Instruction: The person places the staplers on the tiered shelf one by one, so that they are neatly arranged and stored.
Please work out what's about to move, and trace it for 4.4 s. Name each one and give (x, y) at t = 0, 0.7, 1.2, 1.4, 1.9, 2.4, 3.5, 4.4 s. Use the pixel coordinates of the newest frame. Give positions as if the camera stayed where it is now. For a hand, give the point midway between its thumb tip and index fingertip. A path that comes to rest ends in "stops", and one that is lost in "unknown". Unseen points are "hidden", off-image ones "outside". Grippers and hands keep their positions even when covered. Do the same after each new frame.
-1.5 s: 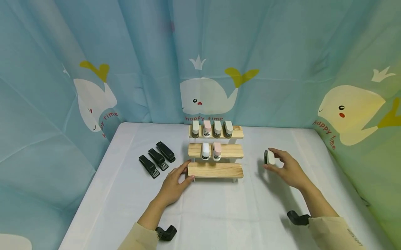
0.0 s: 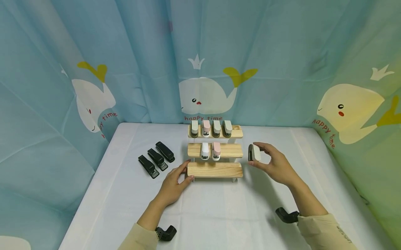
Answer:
small gray-green stapler: (254, 153) (245, 152) (239, 151) (237, 151) (232, 150) (230, 150) stops
right hand: (259, 153) (250, 152) (245, 152) (242, 152) (237, 151) (235, 151) stops

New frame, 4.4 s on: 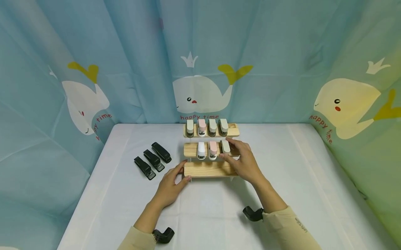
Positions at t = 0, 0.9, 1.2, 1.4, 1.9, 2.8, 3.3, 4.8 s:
right hand: (231, 147) (232, 148) (232, 149) (233, 149) (236, 152) (246, 159) (244, 163) (241, 168)

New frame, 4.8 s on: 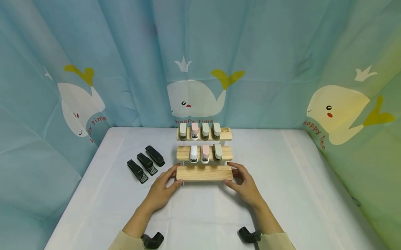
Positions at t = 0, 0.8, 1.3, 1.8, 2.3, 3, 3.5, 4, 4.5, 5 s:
left hand: (189, 172) (183, 169) (170, 164) (161, 161) (149, 159) (145, 166) stops

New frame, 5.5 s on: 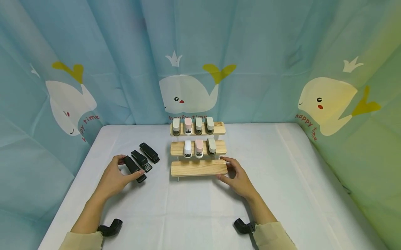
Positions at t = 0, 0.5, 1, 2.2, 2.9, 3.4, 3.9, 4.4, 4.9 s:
black stapler: (135, 169) (138, 170) (143, 170) (165, 171) (177, 175) (184, 177) (189, 179) (194, 180) (200, 179)
left hand: (141, 163) (144, 163) (149, 162) (175, 167) (188, 170) (195, 174) (201, 175) (206, 176) (212, 175)

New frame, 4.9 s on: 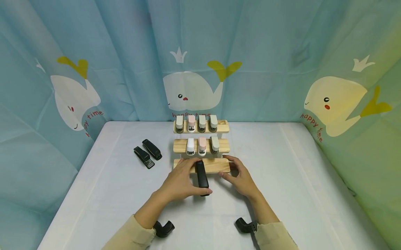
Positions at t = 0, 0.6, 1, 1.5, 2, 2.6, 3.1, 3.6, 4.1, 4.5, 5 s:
black stapler: (202, 178) (207, 177) (210, 174) (211, 172) (213, 169) stops
left hand: (214, 174) (218, 173) (220, 169) (220, 166) (222, 163) (223, 161) unknown

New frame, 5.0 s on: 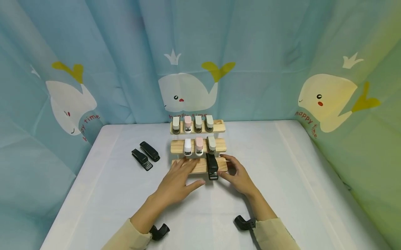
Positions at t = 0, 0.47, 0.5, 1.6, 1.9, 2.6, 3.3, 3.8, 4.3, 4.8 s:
left hand: (209, 170) (197, 172) (196, 172) (166, 160) (159, 157) (149, 154) stops

